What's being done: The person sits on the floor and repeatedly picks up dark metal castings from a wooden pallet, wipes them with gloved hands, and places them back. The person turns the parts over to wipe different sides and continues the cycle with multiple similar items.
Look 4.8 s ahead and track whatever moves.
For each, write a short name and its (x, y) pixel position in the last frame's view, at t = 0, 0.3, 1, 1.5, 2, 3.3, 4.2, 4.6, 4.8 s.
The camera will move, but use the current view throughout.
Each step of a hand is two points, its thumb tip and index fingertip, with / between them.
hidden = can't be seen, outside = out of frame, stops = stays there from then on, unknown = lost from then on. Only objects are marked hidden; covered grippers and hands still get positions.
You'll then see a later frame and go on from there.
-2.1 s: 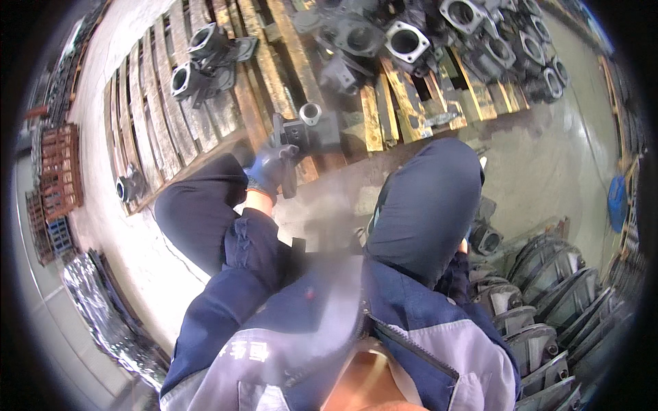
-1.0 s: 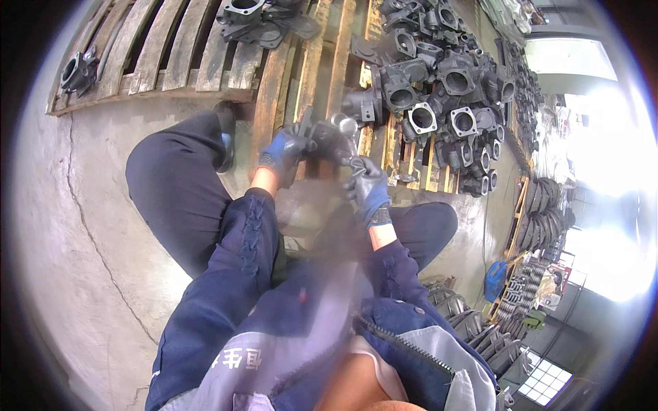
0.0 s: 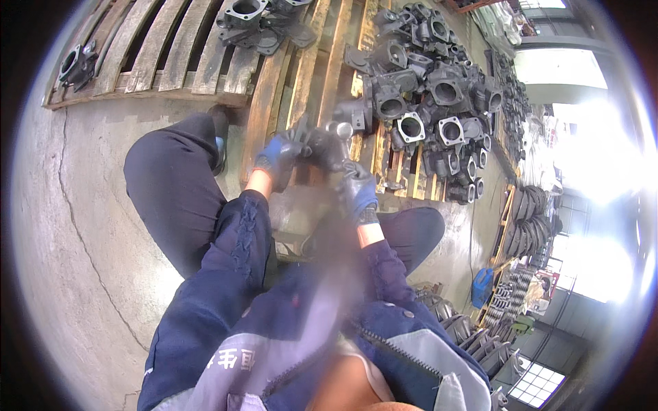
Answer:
steel hammer: (344, 142) (341, 144) (343, 135) (333, 135) (335, 140) (372, 96) (367, 98) (379, 99) (370, 102)
right hand: (347, 173)/(343, 161) (342, 174)/(339, 166) (340, 168)/(336, 165) (335, 162)/(331, 161) (338, 169)/(332, 157) (343, 96)/(339, 90) (345, 97)/(341, 95) (341, 101)/(336, 94) (341, 108)/(338, 101)

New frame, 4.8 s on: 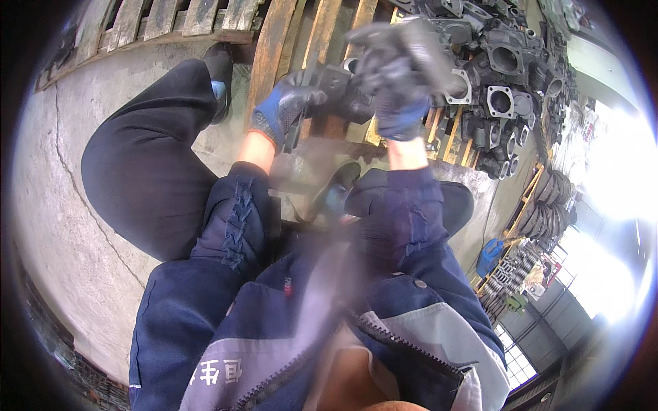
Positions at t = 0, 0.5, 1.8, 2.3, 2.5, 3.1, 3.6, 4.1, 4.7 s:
dark metal flanged casting: (334, 92) (338, 96) (340, 96) (334, 98) (335, 102) (338, 92) outside outside outside
steel hammer: (417, 58) (423, 54) (419, 144) (307, 159) (284, 163) stops
left hand: (324, 95)/(325, 79) (325, 97)/(327, 80) (319, 97)/(322, 81) (313, 104)/(315, 82) (309, 106)/(313, 84) (321, 96)/(321, 81) (339, 67)/(323, 55) (337, 73)/(337, 66) (333, 102)/(332, 97)
right hand: (374, 61)/(371, 49) (380, 47)/(389, 36) (407, 134)/(391, 126) (305, 186)/(310, 174) (357, 114)/(353, 114) (349, 115)/(358, 101) outside outside (477, 101)/(465, 111)

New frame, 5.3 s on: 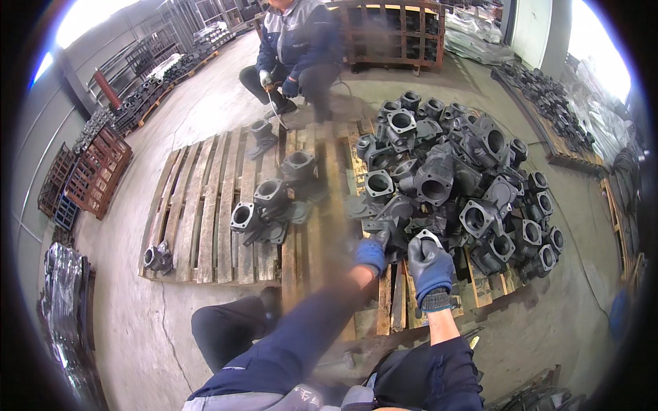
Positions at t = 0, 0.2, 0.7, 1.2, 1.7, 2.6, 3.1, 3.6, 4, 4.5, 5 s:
dark metal flanged casting: (394, 219) (388, 216) (373, 248) (334, 307) (329, 315) (330, 318) (330, 313) (351, 310) (352, 294) (316, 243) (319, 240)
left hand: (389, 251)/(385, 234) (389, 231)/(394, 220) (368, 244)/(361, 240) (323, 310)/(320, 304) (305, 301)/(300, 302) (310, 297)/(303, 298) (304, 319)/(298, 320) (325, 313)/(323, 317) (319, 293)/(318, 300) (291, 238)/(291, 221) (273, 228)/(281, 217)
right hand: (415, 242)/(421, 253) (406, 242)/(412, 253) (432, 231)/(436, 240) (423, 231)/(432, 234) (415, 250)/(418, 253) (400, 257)/(404, 261) (363, 297)/(366, 297) (373, 301)/(369, 305) (386, 291)/(377, 290) (352, 233)/(359, 228) (360, 221)/(363, 237)

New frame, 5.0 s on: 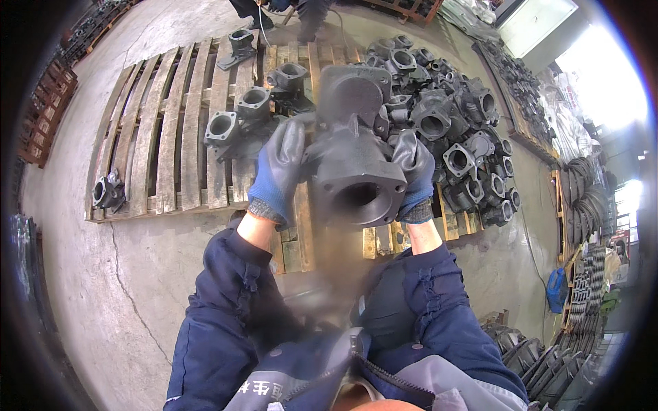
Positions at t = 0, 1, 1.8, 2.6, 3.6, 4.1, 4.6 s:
dark metal flanged casting: (355, 149) (358, 152) (357, 151) (372, 149) (364, 150) (371, 152) (383, 149)
left hand: (304, 131)/(306, 121) (317, 131)/(308, 122) (321, 156)/(326, 133) (327, 131)/(337, 123) (317, 165)/(324, 130) (328, 155)/(338, 142) (315, 125)/(342, 135)
right hand: (403, 135)/(393, 152) (393, 137)/(380, 141) (415, 138)/(402, 150) (392, 146)/(405, 130) (419, 135)/(408, 142) (430, 136)/(415, 140) (413, 166)/(418, 140)

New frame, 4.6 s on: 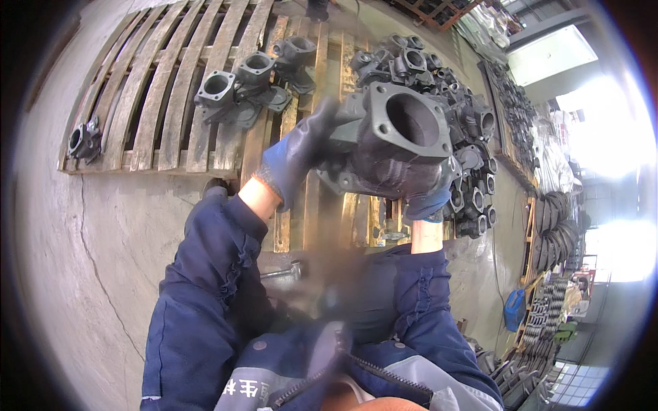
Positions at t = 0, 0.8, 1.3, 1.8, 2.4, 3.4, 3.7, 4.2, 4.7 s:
steel hammer: (285, 272) (285, 272) (285, 272) (285, 272) (285, 272) (285, 272) (285, 272) (283, 268) (321, 268)
dark metal flanged casting: (389, 142) (344, 113) (312, 130) (320, 125) (337, 158) (311, 203) (299, 199) stops
left hand: (331, 102)/(349, 119) (265, 95)/(281, 78) (283, 118)/(307, 112) (314, 143)/(315, 106) (284, 108)/(296, 108) (309, 205)/(297, 175) (289, 212)/(278, 203) (287, 215)/(276, 204) (282, 211)/(279, 206)
right hand: (412, 165)/(422, 141) (393, 152)/(406, 120) (319, 198)/(371, 143) (341, 183)/(378, 140) (397, 144)/(388, 139) (335, 207)/(323, 200) (300, 275)/(303, 270) (272, 283)/(275, 287) (297, 267)/(295, 272)

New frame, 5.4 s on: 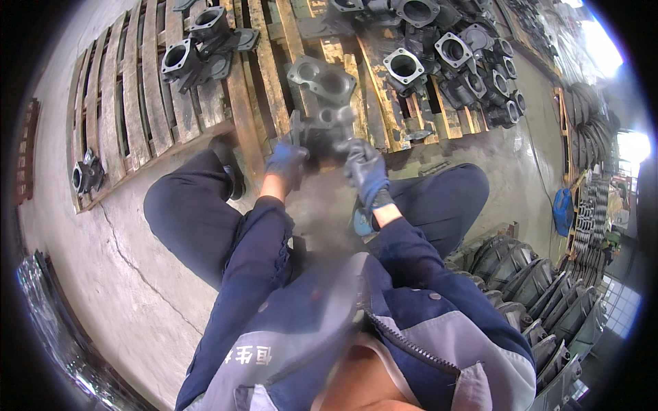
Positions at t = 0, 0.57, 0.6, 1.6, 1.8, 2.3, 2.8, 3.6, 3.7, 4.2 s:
steel hammer: (347, 126) (348, 130) (346, 132) (344, 137) (344, 133) (341, 131) (390, 95) (352, 85) (362, 92) (356, 186)
left hand: (303, 157)/(301, 148) (304, 148)/(299, 136) (303, 148)/(299, 134) (300, 149)/(296, 132) (304, 147)/(300, 131) (299, 148)/(297, 136) (302, 148)/(300, 134) (302, 147)/(306, 138) (304, 150)/(306, 140) (287, 126)/(281, 115)
right hand: (352, 142)/(342, 149) (345, 143)/(342, 153) (344, 143)/(342, 152) (344, 145)/(340, 151) (347, 142)/(341, 150) (340, 143)/(342, 152) (375, 107)/(365, 111) (336, 95)/(329, 94) (344, 102)/(337, 98) (339, 189)/(337, 192)

